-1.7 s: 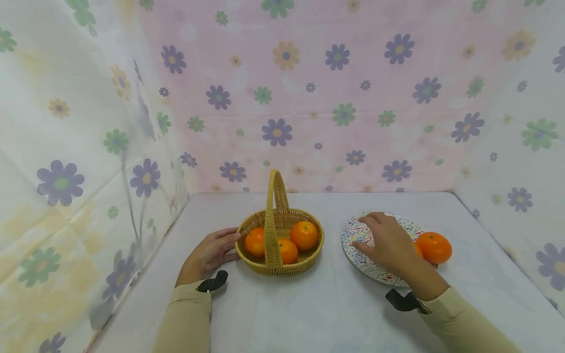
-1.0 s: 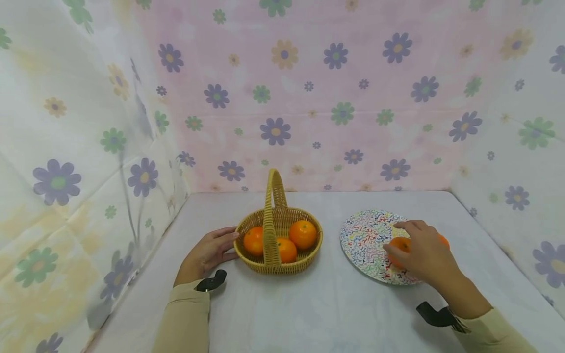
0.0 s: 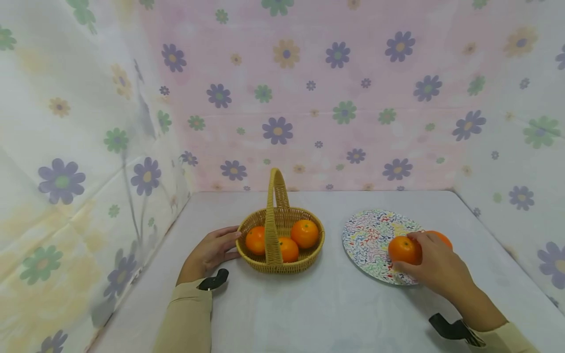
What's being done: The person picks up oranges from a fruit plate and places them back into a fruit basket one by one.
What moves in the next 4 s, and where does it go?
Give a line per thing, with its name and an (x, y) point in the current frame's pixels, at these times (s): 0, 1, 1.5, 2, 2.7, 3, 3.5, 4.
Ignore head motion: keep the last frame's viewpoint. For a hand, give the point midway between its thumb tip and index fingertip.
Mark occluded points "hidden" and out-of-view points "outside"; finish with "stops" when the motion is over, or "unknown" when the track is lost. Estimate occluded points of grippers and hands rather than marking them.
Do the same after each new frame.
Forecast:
orange: (404, 251) (394, 241) (381, 233) (368, 224) (351, 214) (339, 209) (319, 207) (305, 207)
right hand: (393, 252) (385, 242) (373, 233) (361, 224) (345, 213) (334, 209) (313, 205) (299, 205)

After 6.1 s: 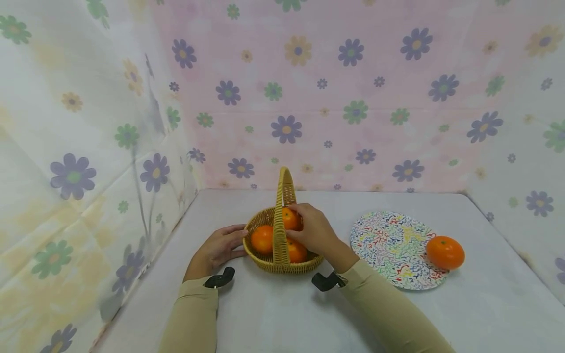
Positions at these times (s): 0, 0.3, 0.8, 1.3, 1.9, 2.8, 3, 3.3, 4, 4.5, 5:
right hand: (281, 220) (280, 220) (279, 219) (279, 219) (278, 219) (279, 221) (279, 220) (281, 218) (294, 220) (325, 226) (368, 234)

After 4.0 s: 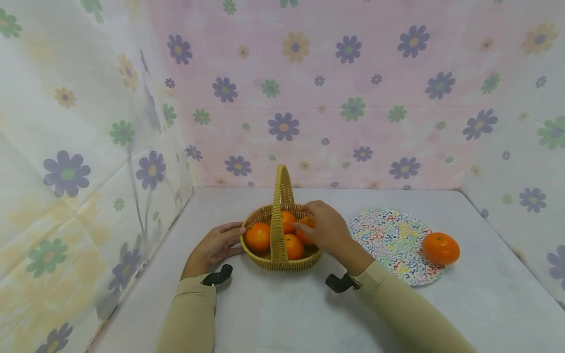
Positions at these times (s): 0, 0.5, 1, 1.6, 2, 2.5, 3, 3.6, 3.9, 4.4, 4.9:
orange: (441, 248) (441, 248) (441, 248) (441, 248) (439, 247) (429, 244) (425, 242) (415, 239) (412, 234) (394, 218) (374, 212)
right hand: (292, 218) (323, 224) (365, 231) (407, 230) (417, 235) (415, 240) (411, 237) (401, 234) (398, 227) (380, 211) (359, 206)

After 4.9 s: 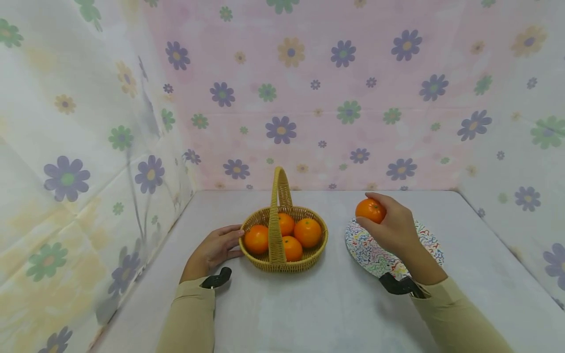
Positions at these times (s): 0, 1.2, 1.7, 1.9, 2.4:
orange: (371, 213) (304, 213) (290, 212) (289, 213) (286, 217)
right hand: (356, 206) (289, 209) (277, 208) (277, 209) (276, 214)

